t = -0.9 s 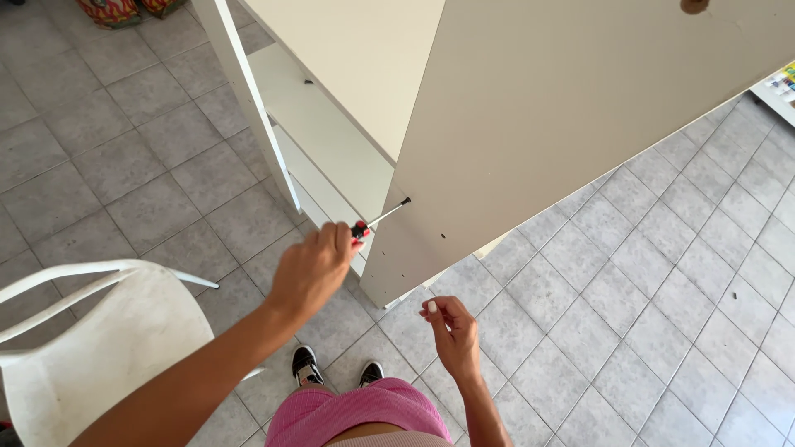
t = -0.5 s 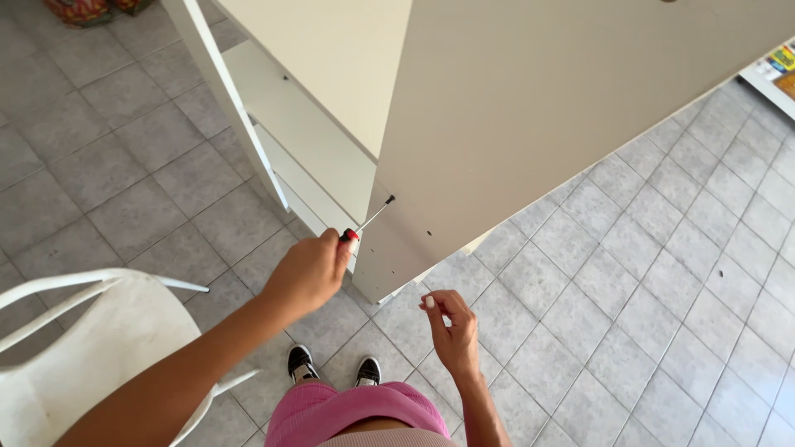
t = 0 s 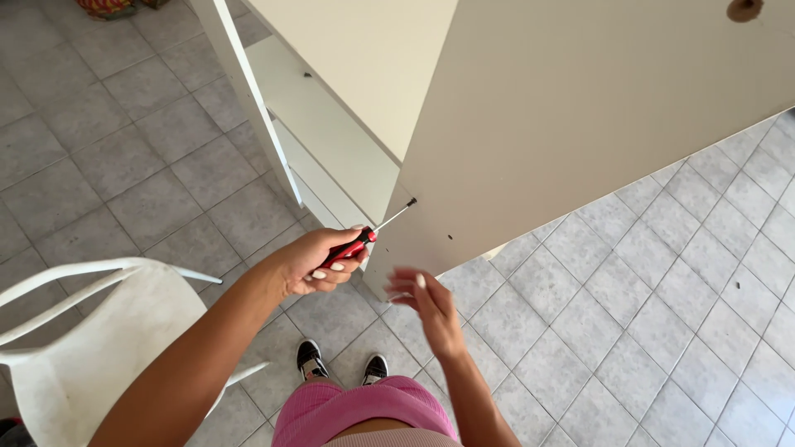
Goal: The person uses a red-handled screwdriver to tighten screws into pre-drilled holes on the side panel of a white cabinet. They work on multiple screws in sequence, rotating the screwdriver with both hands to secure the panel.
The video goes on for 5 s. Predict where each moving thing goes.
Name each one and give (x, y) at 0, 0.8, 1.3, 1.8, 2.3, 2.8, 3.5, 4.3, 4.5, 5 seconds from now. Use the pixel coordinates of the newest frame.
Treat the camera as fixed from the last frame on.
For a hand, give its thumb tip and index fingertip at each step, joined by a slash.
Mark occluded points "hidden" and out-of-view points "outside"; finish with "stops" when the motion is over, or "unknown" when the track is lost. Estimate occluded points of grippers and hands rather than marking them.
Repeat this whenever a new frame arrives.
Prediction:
left hand: (363, 227)/(361, 259) (354, 261)/(335, 250) (354, 250)/(345, 249) (345, 242)/(349, 270) (334, 241)/(340, 263) (337, 267)/(326, 255) (337, 270)/(320, 266) (330, 254)/(326, 285) (332, 258)/(338, 291) (339, 259)/(330, 294)
right hand: (417, 277)/(396, 271) (376, 233)/(358, 230) (369, 228)/(356, 228) (373, 228)/(358, 227) (367, 232)/(355, 224) (368, 233)/(356, 226) (357, 233)/(353, 230) (363, 241)/(351, 233) (366, 246)/(357, 237) (365, 246)/(359, 242)

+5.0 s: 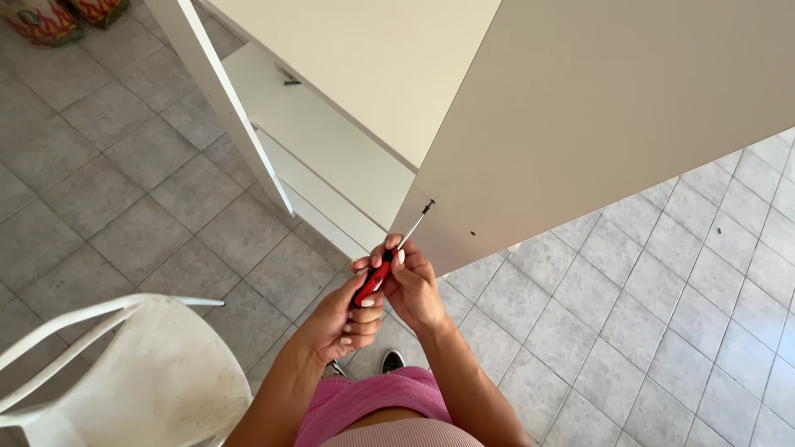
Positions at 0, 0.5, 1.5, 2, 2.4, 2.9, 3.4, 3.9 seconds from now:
left hand: (366, 270)/(364, 306) (366, 272)/(364, 308) (370, 292)/(366, 292) (354, 274)/(364, 306) (355, 271)/(367, 298) (364, 288)/(357, 286) (362, 287)/(345, 267) (364, 291)/(359, 289)
right hand: (394, 254)/(387, 251) (397, 249)/(386, 243) (391, 251)/(392, 248) (391, 249)/(389, 243) (392, 250)/(387, 243) (389, 251)/(389, 243) (380, 253)/(373, 242) (381, 249)/(379, 247)

